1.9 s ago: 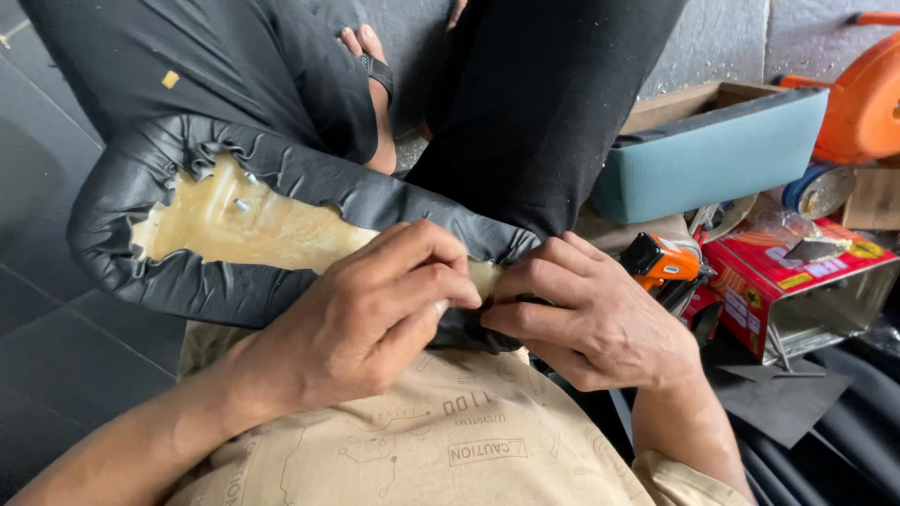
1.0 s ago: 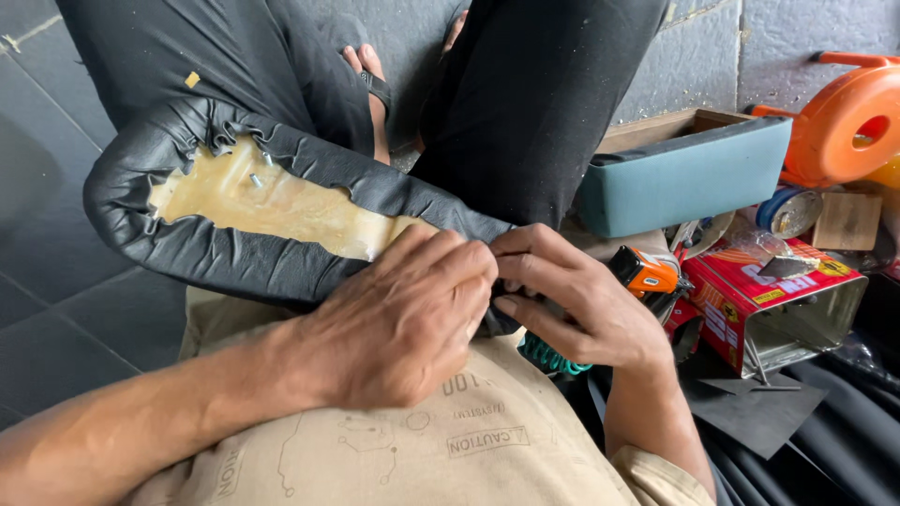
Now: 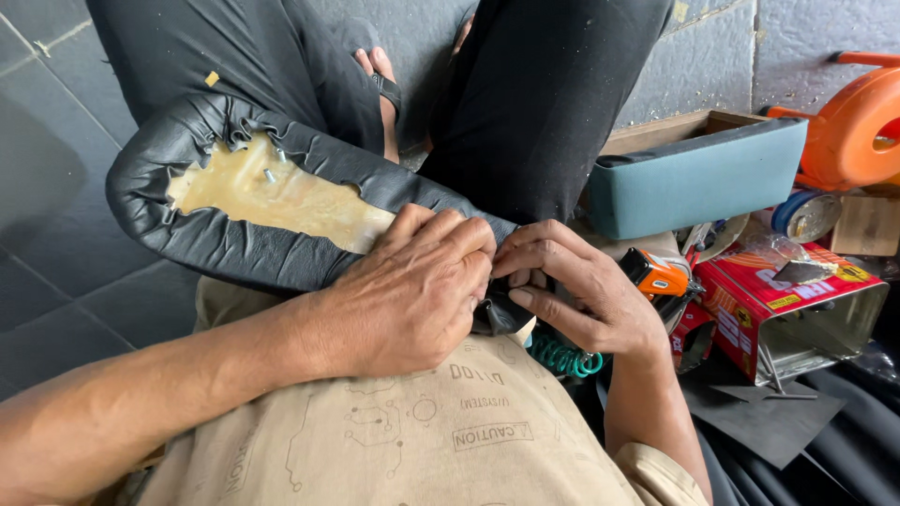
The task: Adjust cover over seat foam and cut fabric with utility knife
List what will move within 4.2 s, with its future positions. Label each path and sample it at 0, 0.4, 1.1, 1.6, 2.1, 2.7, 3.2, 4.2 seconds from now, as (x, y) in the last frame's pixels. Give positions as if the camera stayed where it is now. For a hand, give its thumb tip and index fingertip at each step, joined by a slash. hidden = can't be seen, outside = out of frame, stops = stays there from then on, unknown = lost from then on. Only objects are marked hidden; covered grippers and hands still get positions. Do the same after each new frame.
foam seat with black vinyl cover: (321, 214) (321, 208) (336, 215) (332, 210) (340, 193) (357, 189) (362, 194) (373, 212)
left hand: (465, 299)/(468, 299) (445, 292)/(503, 257) (464, 301)/(569, 257) (451, 302)/(521, 265) (449, 298)/(456, 302) (469, 297)/(472, 307) (471, 301)/(469, 314) (480, 287)/(473, 289)
right hand: (516, 293)/(496, 276) (529, 290)/(508, 268) (548, 243)/(539, 222) (516, 253)/(502, 238) (492, 308)/(483, 308) (500, 305)/(489, 302) (500, 325)/(484, 301) (505, 306)/(508, 303)

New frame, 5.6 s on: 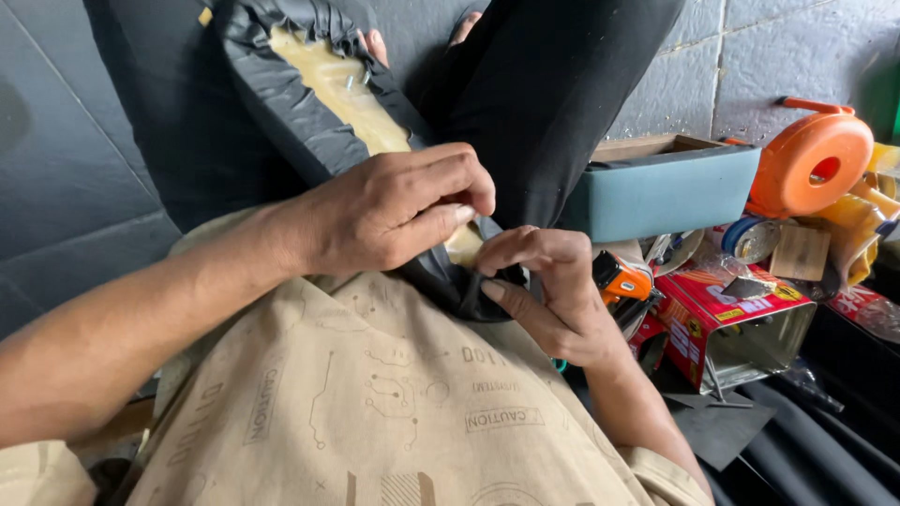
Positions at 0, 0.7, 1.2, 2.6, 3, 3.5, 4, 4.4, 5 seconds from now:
left hand: (467, 210)/(479, 218) (471, 279)/(457, 277) (471, 279)/(463, 277) (482, 309)/(471, 284) (506, 280)/(487, 255) (496, 273)/(487, 277) (515, 263)/(490, 272) (484, 291)/(486, 274) (468, 255)/(454, 264)
right hand: (493, 282)/(520, 260) (509, 290)/(564, 247) (519, 291)/(545, 240) (520, 295)/(597, 257) (547, 280)/(591, 227) (526, 293)/(594, 233) (534, 286)/(611, 224) (513, 285)/(601, 223) (537, 297)/(558, 303)

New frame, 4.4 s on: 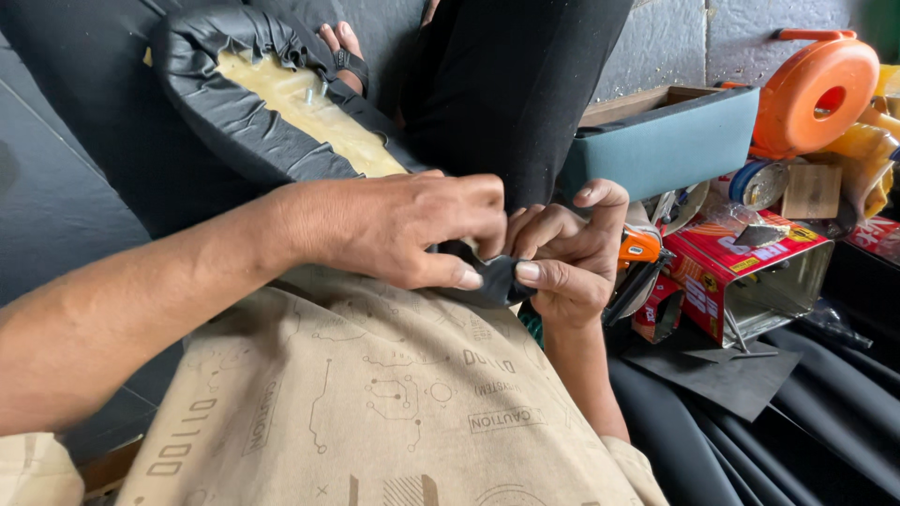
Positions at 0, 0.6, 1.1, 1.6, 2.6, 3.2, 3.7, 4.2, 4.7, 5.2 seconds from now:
foam seat with black vinyl cover: (337, 143) (344, 136) (331, 146) (348, 158) (353, 151) (363, 143) (356, 147) (368, 153) (360, 150) (327, 221)
left hand: (479, 281)/(479, 264) (459, 247)/(446, 257) (434, 207)/(462, 214) (452, 263)/(462, 270) (475, 258)/(470, 258) (464, 255)/(457, 260) (487, 270)/(473, 272) (495, 216)/(480, 217) (384, 272)/(427, 172) (458, 299)/(465, 271)
right hand: (509, 270)/(589, 197) (533, 280)/(554, 283) (498, 254)/(473, 249) (505, 268)/(485, 246) (502, 269)/(496, 258) (506, 302)/(466, 283) (594, 295)/(578, 250) (540, 317)/(537, 250) (547, 283)/(555, 217) (522, 245)/(491, 219)

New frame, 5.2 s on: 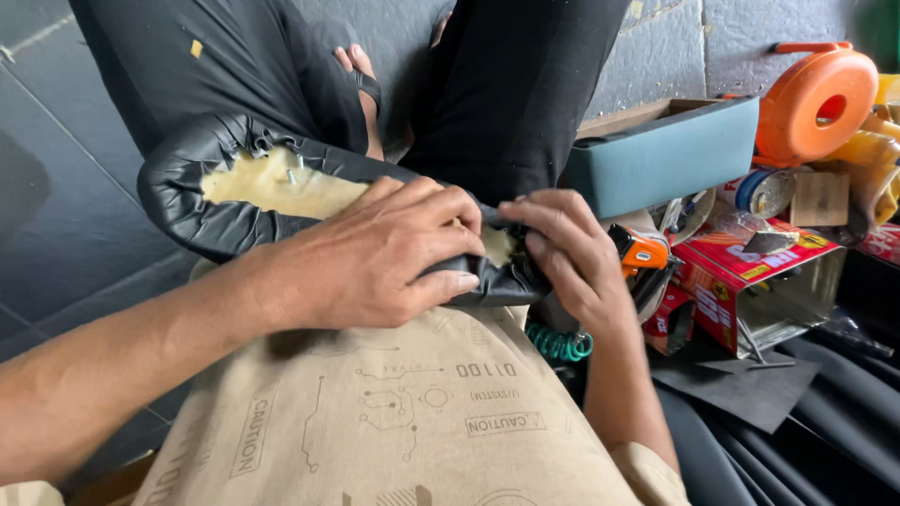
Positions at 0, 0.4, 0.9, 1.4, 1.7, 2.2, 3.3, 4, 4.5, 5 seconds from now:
foam seat with black vinyl cover: (349, 211) (354, 211) (355, 198) (363, 203) (359, 195) (359, 195) (365, 181) (498, 120) (409, 98) (409, 26)
left hand: (473, 284)/(480, 261) (489, 264)/(470, 273) (498, 284)/(481, 270) (503, 288)/(478, 275) (513, 239)/(486, 241) (504, 249)/(485, 247) (457, 255)/(491, 138) (570, 135)/outside outside outside
right hand: (534, 235)/(504, 211) (505, 282)/(502, 284) (523, 262)/(522, 263) (518, 292)/(513, 285) (528, 252)/(527, 244) (509, 250)/(514, 247) (532, 286)/(526, 212) (718, 172)/(780, 58) (544, 141)/(577, 8) outside

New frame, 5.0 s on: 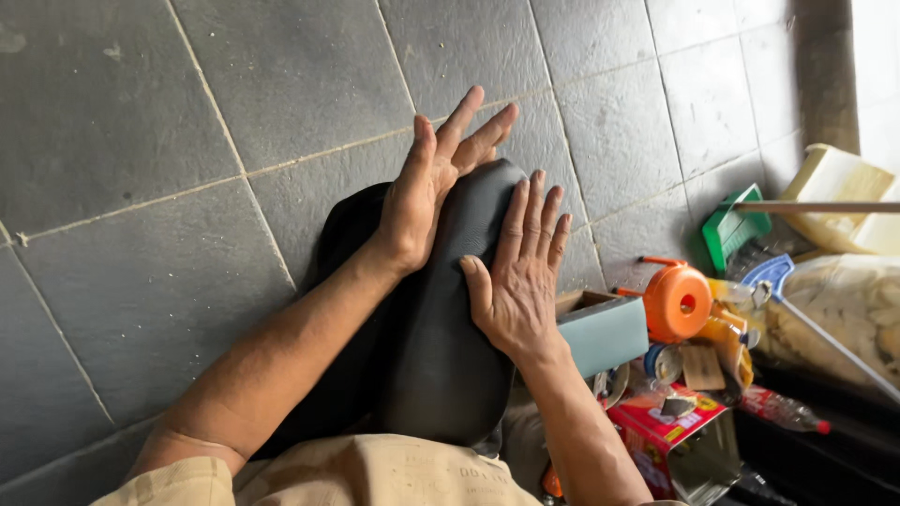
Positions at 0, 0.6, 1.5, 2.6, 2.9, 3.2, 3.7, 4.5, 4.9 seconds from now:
foam seat with black vinyl cover: (453, 302) (441, 322) (438, 298) (492, 307) (492, 297) (493, 307) (469, 298) (495, 324) (496, 319)
left hand: (420, 123)/(484, 88) (383, 142)/(445, 91) (423, 172)/(433, 144) (482, 245)/(465, 184) (480, 259)/(475, 207) (478, 263)/(472, 211) (427, 241)/(420, 189) (480, 264)/(468, 179) (466, 267)/(440, 180)
right hand: (458, 256)/(521, 186) (590, 200)/(596, 134) (493, 416)/(520, 373) (680, 247)/(648, 177) (600, 250)/(599, 195) (554, 363)/(551, 323) (663, 252)/(644, 201) (682, 277)/(672, 210) (702, 175)/(632, 113)

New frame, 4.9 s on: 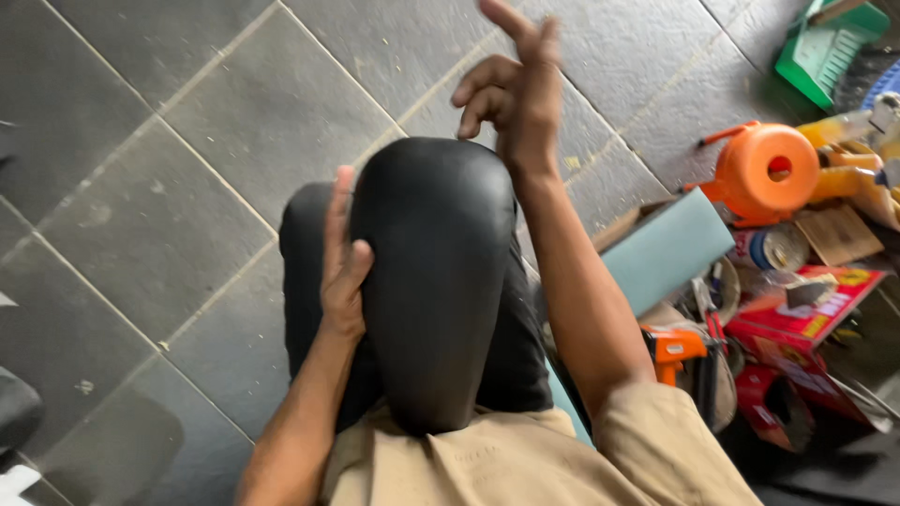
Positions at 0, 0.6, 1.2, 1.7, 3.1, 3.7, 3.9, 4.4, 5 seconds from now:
foam seat with black vinyl cover: (432, 281) (409, 346) (444, 358) (444, 351) (407, 365) (398, 351) (384, 345) (383, 348) (416, 344)
left hand: (354, 246)/(332, 176) (195, 340)/(285, 253) (377, 428)/(392, 398) (363, 419)/(370, 423) (351, 412)/(354, 413) (351, 428)/(367, 413) (359, 417)/(369, 403) (329, 399)/(346, 353) (370, 405)/(385, 384)
right hand: (550, 41)/(479, 15) (535, 378)/(518, 332) (550, 356)/(504, 326) (401, 414)/(391, 406) (368, 411)/(378, 406) (381, 385)/(376, 367) (391, 381)/(375, 347) (390, 395)/(367, 348) (519, 302)/(508, 253)

